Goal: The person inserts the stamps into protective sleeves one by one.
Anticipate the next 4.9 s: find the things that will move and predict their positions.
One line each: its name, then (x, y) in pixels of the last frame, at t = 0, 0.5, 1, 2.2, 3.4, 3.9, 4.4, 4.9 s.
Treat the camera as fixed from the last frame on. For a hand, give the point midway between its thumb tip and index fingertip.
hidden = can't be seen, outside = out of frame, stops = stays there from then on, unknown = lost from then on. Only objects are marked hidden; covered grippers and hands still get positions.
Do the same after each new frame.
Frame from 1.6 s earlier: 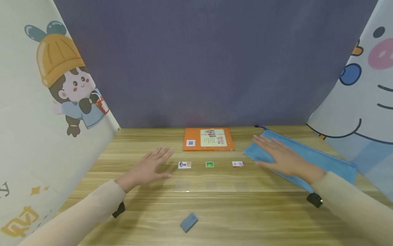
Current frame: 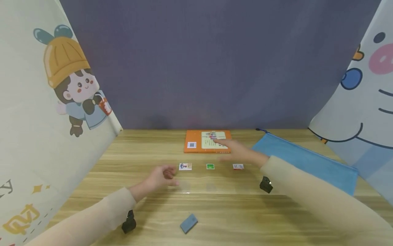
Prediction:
white illustrated stamp: (185, 167) (185, 167) (185, 167) (184, 167) (185, 158) (188, 147) (198, 138) (211, 135)
clear plastic stamp sleeve: (184, 188) (184, 188) (184, 188) (184, 186) (184, 181) (186, 164) (196, 150) (198, 142)
left hand: (178, 178) (180, 183) (181, 185) (181, 188) (183, 179) (186, 165) (192, 154) (199, 144)
right hand: (217, 150) (204, 154) (193, 159) (187, 166) (187, 160) (191, 148) (202, 140) (214, 137)

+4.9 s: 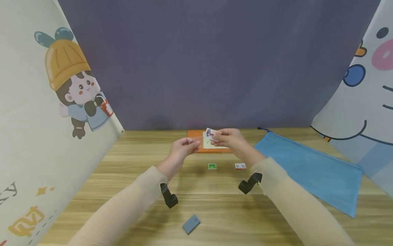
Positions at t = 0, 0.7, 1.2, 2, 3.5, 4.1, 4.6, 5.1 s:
clear plastic stamp sleeve: (200, 142) (204, 139) (206, 139) (209, 138) (212, 139) stops
left hand: (200, 144) (207, 139) (208, 140) (209, 137) (214, 141) stops

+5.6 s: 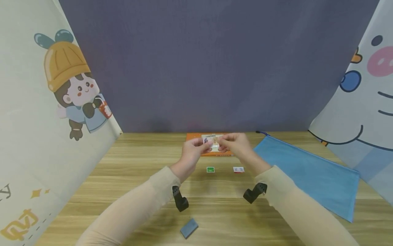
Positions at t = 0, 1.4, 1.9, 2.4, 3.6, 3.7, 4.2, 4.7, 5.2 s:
white illustrated stamp: (211, 141) (213, 141) (213, 141) (213, 142) (204, 151) (202, 152) (193, 158) (185, 165) (183, 171)
clear plastic stamp sleeve: (211, 142) (213, 142) (213, 142) (213, 142) (204, 151) (202, 152) (193, 158) (185, 165) (183, 171)
left hand: (213, 143) (209, 143) (208, 143) (208, 144) (200, 152) (197, 152) (189, 158) (182, 167) (180, 174)
right hand: (219, 141) (222, 141) (221, 142) (221, 142) (212, 148) (209, 149) (200, 155) (192, 166) (189, 173)

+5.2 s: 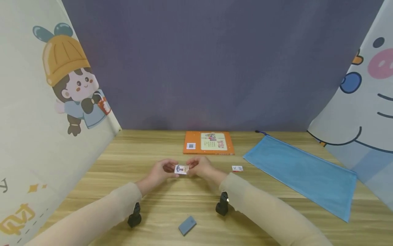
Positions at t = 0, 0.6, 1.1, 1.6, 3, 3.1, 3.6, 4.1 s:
left hand: (179, 172) (177, 175) (176, 175) (178, 163) (213, 189) (212, 190) (212, 191) (213, 188)
right hand: (188, 171) (186, 175) (186, 175) (190, 163) (210, 170) (210, 170) (211, 170) (211, 167)

